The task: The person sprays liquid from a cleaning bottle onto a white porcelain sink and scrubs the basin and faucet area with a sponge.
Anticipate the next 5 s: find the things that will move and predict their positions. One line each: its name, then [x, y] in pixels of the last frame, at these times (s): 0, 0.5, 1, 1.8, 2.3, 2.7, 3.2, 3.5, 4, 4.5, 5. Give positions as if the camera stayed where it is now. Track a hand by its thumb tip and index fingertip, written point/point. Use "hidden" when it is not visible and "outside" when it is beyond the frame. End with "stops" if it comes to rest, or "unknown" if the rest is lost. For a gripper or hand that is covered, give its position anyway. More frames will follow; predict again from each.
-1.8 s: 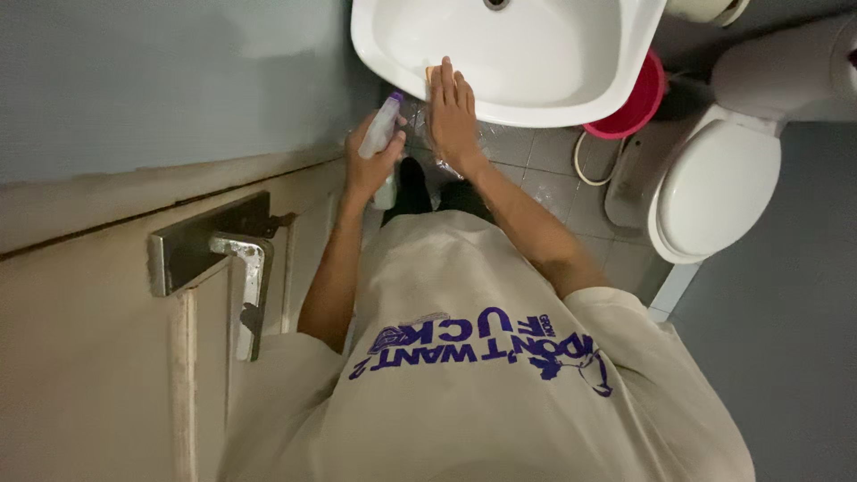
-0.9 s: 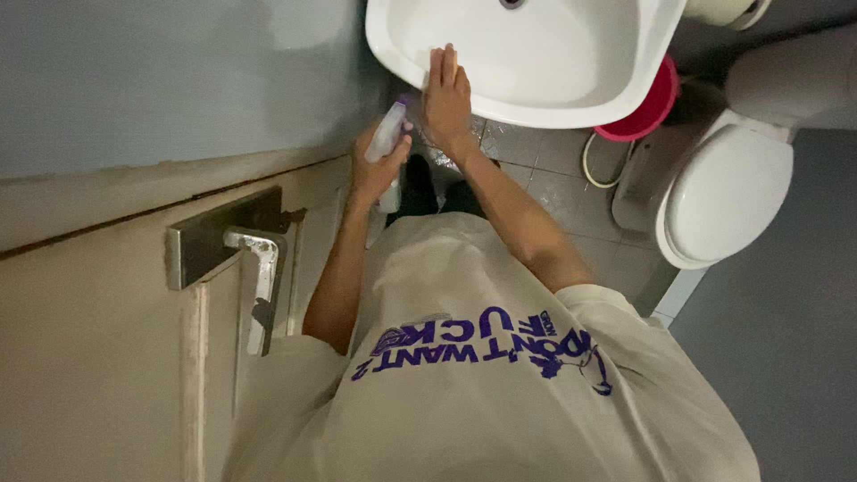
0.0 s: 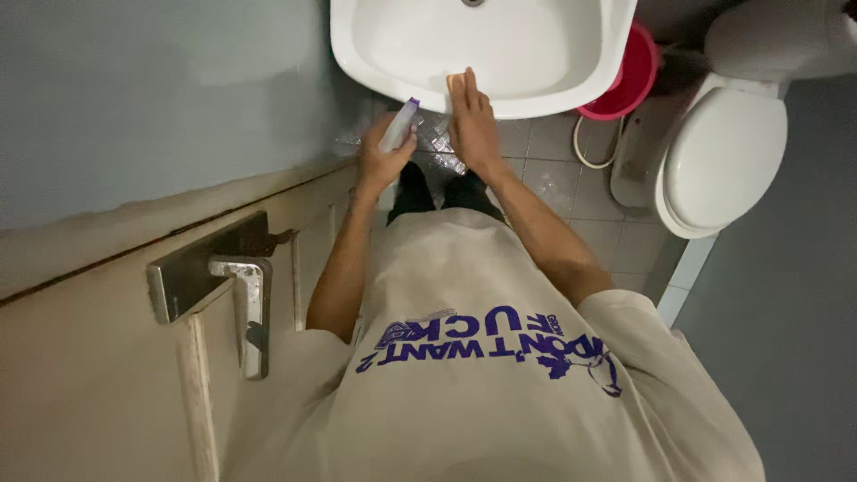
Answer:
spray bottle with purple nozzle: [396, 133] [419, 134] [434, 135] [441, 133] [419, 132] [411, 134] [406, 131] [401, 132] [391, 134] [393, 133] [399, 130]
orange sponge: [457, 88] [516, 98] [526, 104] [527, 101] [469, 89] [477, 94] [443, 84] [468, 90] [422, 83] [467, 84] [457, 98]
left hand: [414, 135]/[410, 121] [432, 138]/[430, 121] [442, 143]/[441, 129] [449, 143]/[454, 117] [438, 139]/[437, 118] [428, 141]/[431, 123] [421, 137]/[422, 117] [415, 138]/[418, 127] [409, 139]/[408, 124] [413, 135]/[412, 118] [417, 136]/[419, 118]
right hand: [458, 121]/[456, 77] [499, 125]/[521, 87] [508, 129]/[531, 95] [514, 133]/[528, 93] [458, 111]/[471, 74] [469, 121]/[476, 81] [435, 114]/[442, 76] [459, 121]/[466, 82] [421, 117]/[422, 79] [454, 109]/[470, 74] [451, 126]/[457, 90]

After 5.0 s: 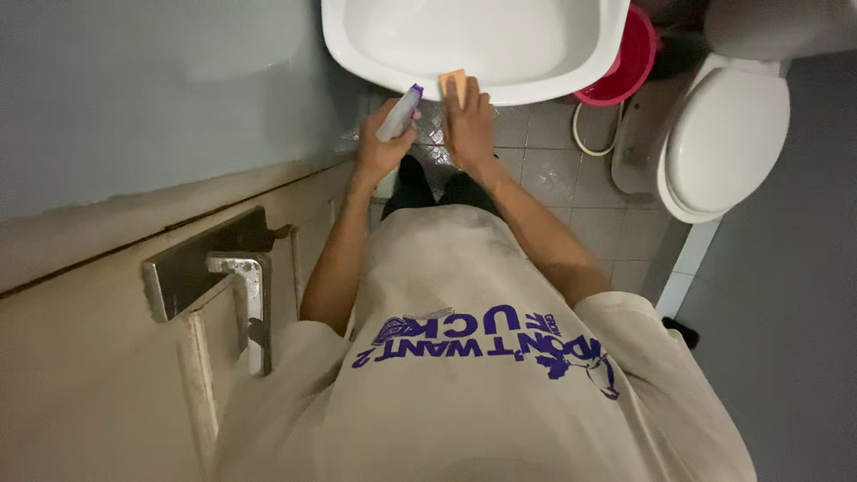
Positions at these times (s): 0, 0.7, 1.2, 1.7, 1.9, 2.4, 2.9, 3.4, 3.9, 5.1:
spray bottle with purple nozzle: [395, 120] [412, 117] [425, 113] [435, 114] [441, 118] [458, 118] [473, 115] [464, 114] [453, 115] [432, 109]
orange sponge: [453, 86] [474, 84] [479, 78] [513, 79] [484, 86] [538, 87] [566, 94] [561, 94] [542, 81] [498, 69]
left hand: [413, 126]/[414, 107] [431, 124]/[434, 98] [443, 122]/[445, 102] [452, 124]/[454, 110] [460, 124]/[462, 104] [475, 128]/[471, 113] [484, 125]/[481, 118] [471, 124]/[469, 114] [470, 124]/[473, 110] [454, 115]/[452, 105]
right hand: [447, 115]/[452, 78] [464, 113]/[475, 76] [468, 106]/[481, 72] [497, 104]/[515, 69] [476, 122]/[487, 81] [525, 114]/[545, 74] [548, 117]/[574, 83] [548, 120]/[572, 82] [526, 104]/[550, 70] [485, 95]/[507, 60]

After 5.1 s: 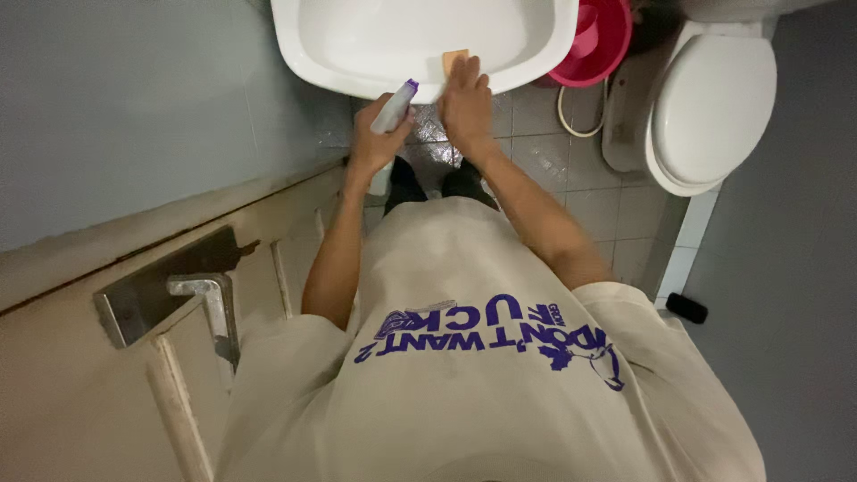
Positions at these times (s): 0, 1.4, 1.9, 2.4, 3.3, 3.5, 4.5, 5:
spray bottle with purple nozzle: [390, 114] [397, 110] [403, 110] [411, 106] [423, 101] [425, 100] [446, 109] [457, 107]
orange sponge: [457, 66] [474, 68] [456, 82] [463, 85] [500, 72] [507, 65] [497, 83] [556, 80]
left hand: [412, 117]/[409, 108] [421, 111]/[418, 103] [424, 115]/[421, 104] [432, 111]/[432, 101] [442, 108]/[443, 97] [446, 106]/[447, 95] [467, 112]/[464, 100] [469, 118]/[467, 101]
right hand: [448, 93]/[465, 55] [461, 96]/[475, 58] [457, 110]/[455, 71] [464, 110]/[463, 74] [495, 91]/[502, 59] [501, 88]/[510, 51] [501, 110]/[499, 72] [542, 94]/[563, 66]

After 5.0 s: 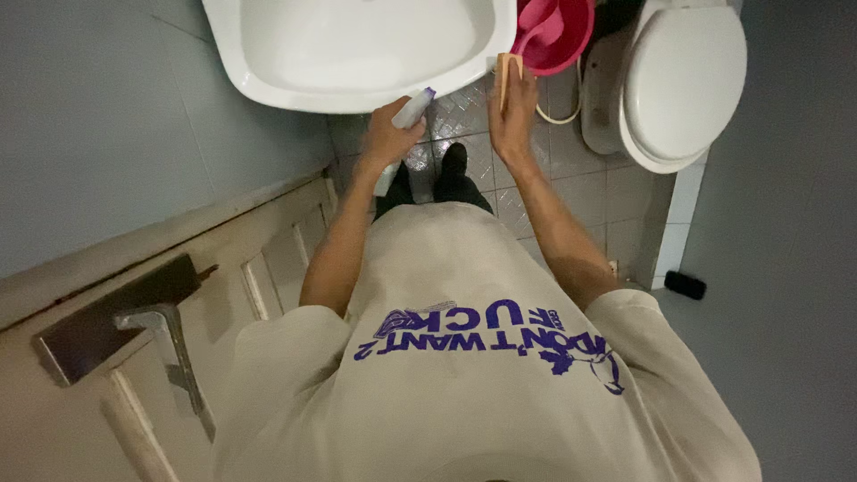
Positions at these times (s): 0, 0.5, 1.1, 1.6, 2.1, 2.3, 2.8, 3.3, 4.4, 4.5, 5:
spray bottle with purple nozzle: [410, 112] [416, 107] [428, 100] [393, 105] [387, 104] [384, 106] [382, 106] [380, 106] [368, 112] [367, 111] [363, 117]
orange sponge: [508, 75] [509, 76] [513, 75] [488, 38] [474, 61] [478, 45] [461, 65] [434, 71] [480, 56] [473, 60] [480, 58]
left hand: [422, 122]/[420, 106] [431, 115]/[426, 99] [439, 113]/[439, 101] [412, 110]/[413, 98] [407, 109]/[406, 95] [402, 113]/[403, 104] [404, 109]/[403, 99] [401, 108]/[400, 97] [390, 116]/[389, 103] [389, 116]/[388, 101] [385, 119]/[383, 110]
right hand: [495, 90]/[512, 60] [496, 95]/[517, 65] [500, 94]/[520, 64] [480, 58]/[488, 28] [472, 85]/[476, 52] [475, 72]/[480, 37] [462, 91]/[472, 52] [438, 98]/[437, 65] [466, 75]/[463, 53] [451, 78]/[451, 54] [448, 81]/[454, 54]

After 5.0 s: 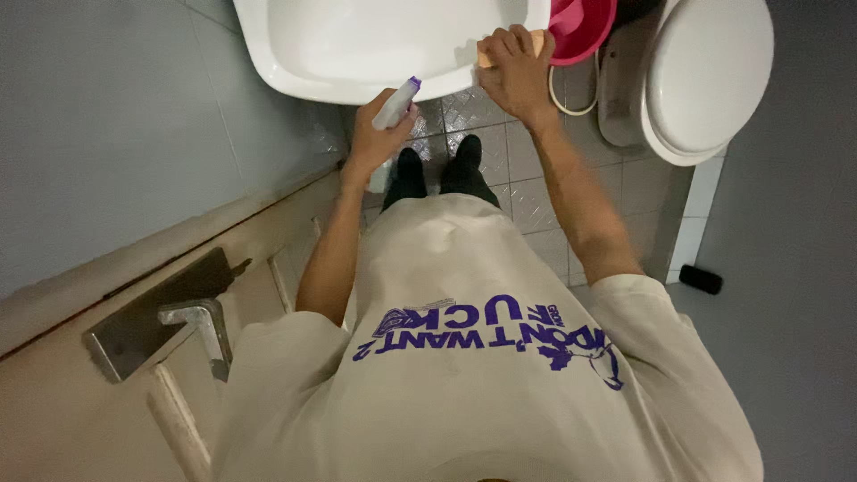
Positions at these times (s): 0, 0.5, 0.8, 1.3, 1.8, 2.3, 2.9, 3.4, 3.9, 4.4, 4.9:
spray bottle with purple nozzle: [392, 110] [389, 110] [389, 108] [387, 106] [387, 108] [384, 110] [378, 111] [386, 110] [397, 103] [412, 96] [425, 87]
orange sponge: [510, 48] [462, 72] [499, 51] [465, 70] [465, 73] [494, 56] [458, 71] [454, 74] [502, 54] [512, 53] [493, 64]
left hand: [415, 111]/[412, 102] [411, 115]/[410, 99] [413, 112]/[411, 100] [410, 110]/[408, 99] [409, 112]/[407, 99] [406, 114]/[405, 101] [401, 116]/[399, 100] [407, 116]/[405, 99] [419, 109]/[418, 95] [433, 101]/[433, 88] [446, 92]/[446, 76]
right hand: [477, 73]/[483, 44] [437, 101]/[441, 73] [468, 78]/[476, 50] [437, 99]/[441, 69] [432, 95]/[439, 67] [463, 76]/[469, 49] [426, 95]/[431, 65] [422, 98]/[425, 64] [472, 75]/[477, 46] [482, 80]/[482, 48] [464, 94]/[462, 59]

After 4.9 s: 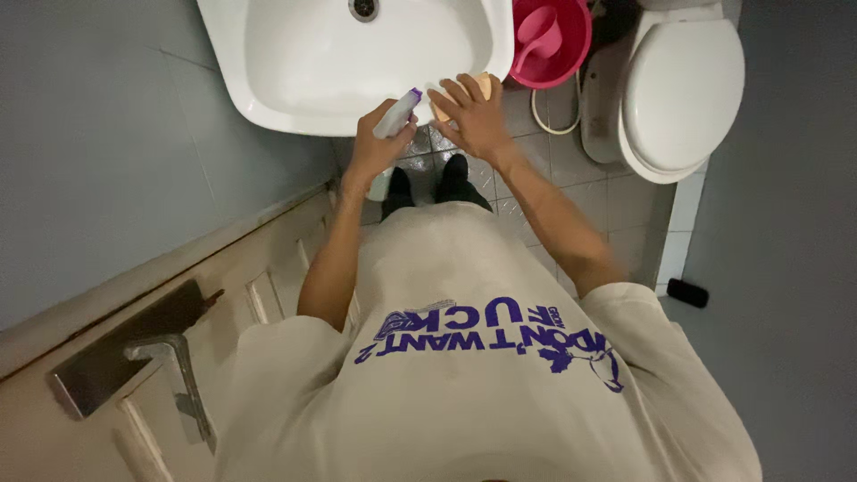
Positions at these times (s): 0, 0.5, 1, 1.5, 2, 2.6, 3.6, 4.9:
spray bottle with purple nozzle: [394, 120] [402, 116] [420, 114] [428, 115] [451, 96] [432, 96] stops
orange sponge: [462, 96] [505, 78] [514, 87] [513, 104] [512, 100] [497, 79] [501, 48] [487, 54]
left hand: [414, 126]/[414, 110] [424, 121]/[421, 108] [435, 121]/[431, 113] [436, 125]/[434, 116] [463, 107]/[461, 96] [451, 102]/[450, 92] stops
right hand: [435, 124]/[432, 91] [477, 88]/[475, 52] [505, 102]/[525, 71] [503, 113]/[526, 81] [503, 112]/[527, 81] [493, 98]/[494, 65] [501, 69]/[495, 39] [493, 72]/[481, 43]

